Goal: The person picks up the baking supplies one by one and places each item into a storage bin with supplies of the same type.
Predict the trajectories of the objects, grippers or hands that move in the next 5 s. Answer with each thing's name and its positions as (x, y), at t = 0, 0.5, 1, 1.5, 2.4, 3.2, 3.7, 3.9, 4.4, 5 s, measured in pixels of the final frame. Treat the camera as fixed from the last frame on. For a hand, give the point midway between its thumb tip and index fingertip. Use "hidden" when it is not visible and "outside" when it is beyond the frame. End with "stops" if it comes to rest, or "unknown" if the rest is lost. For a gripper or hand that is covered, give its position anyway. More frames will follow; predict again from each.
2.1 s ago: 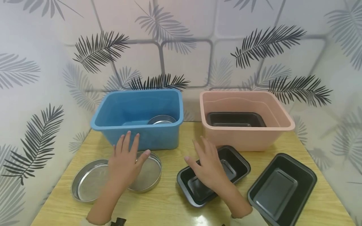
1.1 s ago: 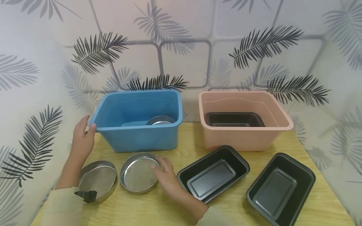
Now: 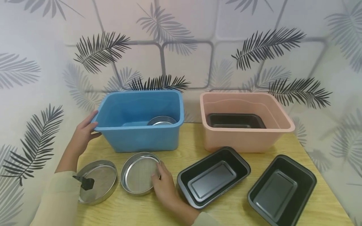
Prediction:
round metal sieve: (141, 173) (143, 166) (148, 147) (154, 120) (157, 106) (160, 113) (159, 116) (160, 116) (161, 118) (162, 120)
right hand: (158, 162) (163, 158) (169, 139) (173, 114) (169, 97) (167, 105) (164, 108) (164, 108) (165, 110) (162, 105)

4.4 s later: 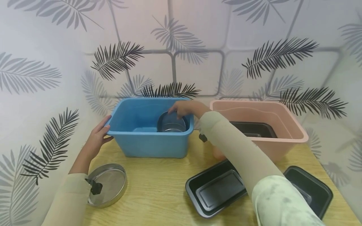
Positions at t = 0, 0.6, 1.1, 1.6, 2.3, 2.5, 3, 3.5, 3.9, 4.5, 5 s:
right hand: (175, 116) (172, 111) (165, 109) (148, 127) (126, 162) (124, 168) (125, 170) (124, 171) (124, 171) (129, 167) (130, 167)

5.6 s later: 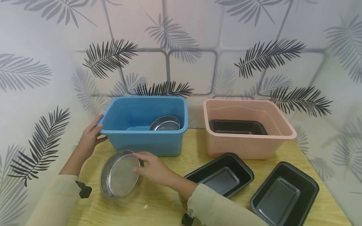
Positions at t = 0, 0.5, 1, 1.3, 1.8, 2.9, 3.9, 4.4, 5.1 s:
round metal sieve: (121, 175) (131, 160) (145, 134) (150, 120) (157, 110) (160, 120) (163, 121) stops
left hand: (110, 118) (110, 118) (110, 119) (110, 118) (110, 119) (110, 119) (109, 119) (110, 118) (105, 130)
right hand: (137, 157) (148, 142) (161, 119) (166, 107) (170, 99) (164, 111) (167, 106) (184, 105) (222, 106)

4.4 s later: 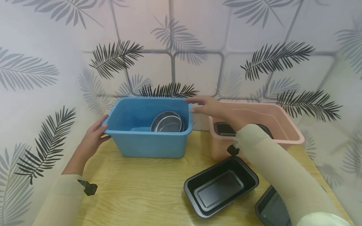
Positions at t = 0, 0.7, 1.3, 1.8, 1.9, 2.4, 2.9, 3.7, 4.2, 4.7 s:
left hand: (115, 119) (110, 130) (138, 149) (172, 161) (176, 164) (189, 173) (193, 175) (196, 177) (193, 176) (194, 168)
right hand: (188, 106) (227, 109) (263, 115) (283, 121) (285, 122) (287, 124) stops

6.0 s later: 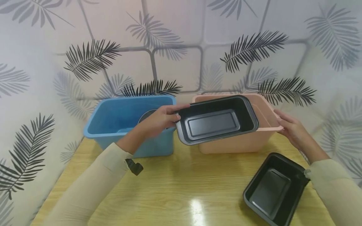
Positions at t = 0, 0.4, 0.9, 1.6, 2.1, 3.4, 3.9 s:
dark metal loaf pan: (216, 120) (224, 111) (231, 111) (234, 117) (233, 119) (229, 122) (229, 122)
left hand: (186, 112) (195, 102) (205, 102) (215, 106) (214, 108) (216, 102) (219, 113)

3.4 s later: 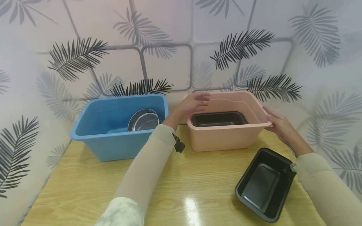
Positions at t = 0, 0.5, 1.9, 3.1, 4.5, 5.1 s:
dark metal loaf pan: (265, 185) (265, 185) (265, 185) (265, 183) (242, 174) (235, 165)
left hand: (207, 100) (210, 111) (231, 183) (242, 180) (214, 169) (204, 154)

